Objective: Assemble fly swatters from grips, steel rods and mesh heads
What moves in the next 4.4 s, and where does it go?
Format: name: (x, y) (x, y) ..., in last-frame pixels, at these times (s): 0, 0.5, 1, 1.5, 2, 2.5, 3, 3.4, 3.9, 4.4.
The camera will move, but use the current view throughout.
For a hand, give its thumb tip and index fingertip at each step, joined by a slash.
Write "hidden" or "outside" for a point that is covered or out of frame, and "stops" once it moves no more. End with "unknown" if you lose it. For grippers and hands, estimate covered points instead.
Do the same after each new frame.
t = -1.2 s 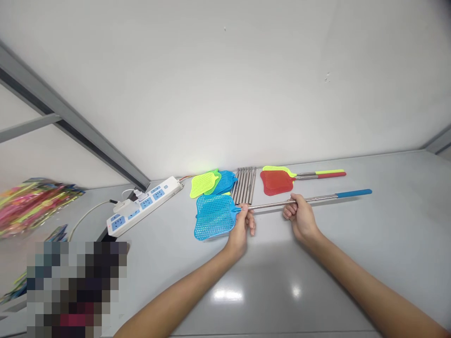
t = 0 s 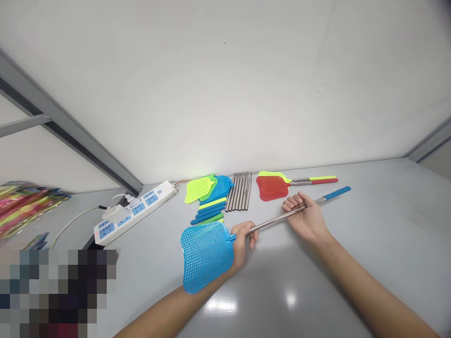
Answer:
blue fly swatter with steel rod: (271, 222) (278, 232) (274, 233) (270, 234) (268, 236) (253, 243) (260, 229) (253, 227) (254, 238) (254, 236)
left hand: (249, 223)/(257, 241) (267, 238)/(264, 264) (265, 237)/(264, 267) (261, 234)/(262, 263) (261, 234)/(260, 262) (264, 230)/(261, 257) (255, 219)/(261, 245) (252, 217)/(256, 239) (265, 228)/(269, 250) (261, 226)/(266, 252)
right hand: (298, 192)/(304, 205) (301, 193)/(310, 206) (299, 197)/(307, 210) (294, 201)/(301, 214) (290, 203)/(297, 218) (280, 208)/(285, 224) (281, 206)/(290, 219) (290, 205)/(300, 216) (291, 209)/(302, 220) (292, 210)/(302, 224)

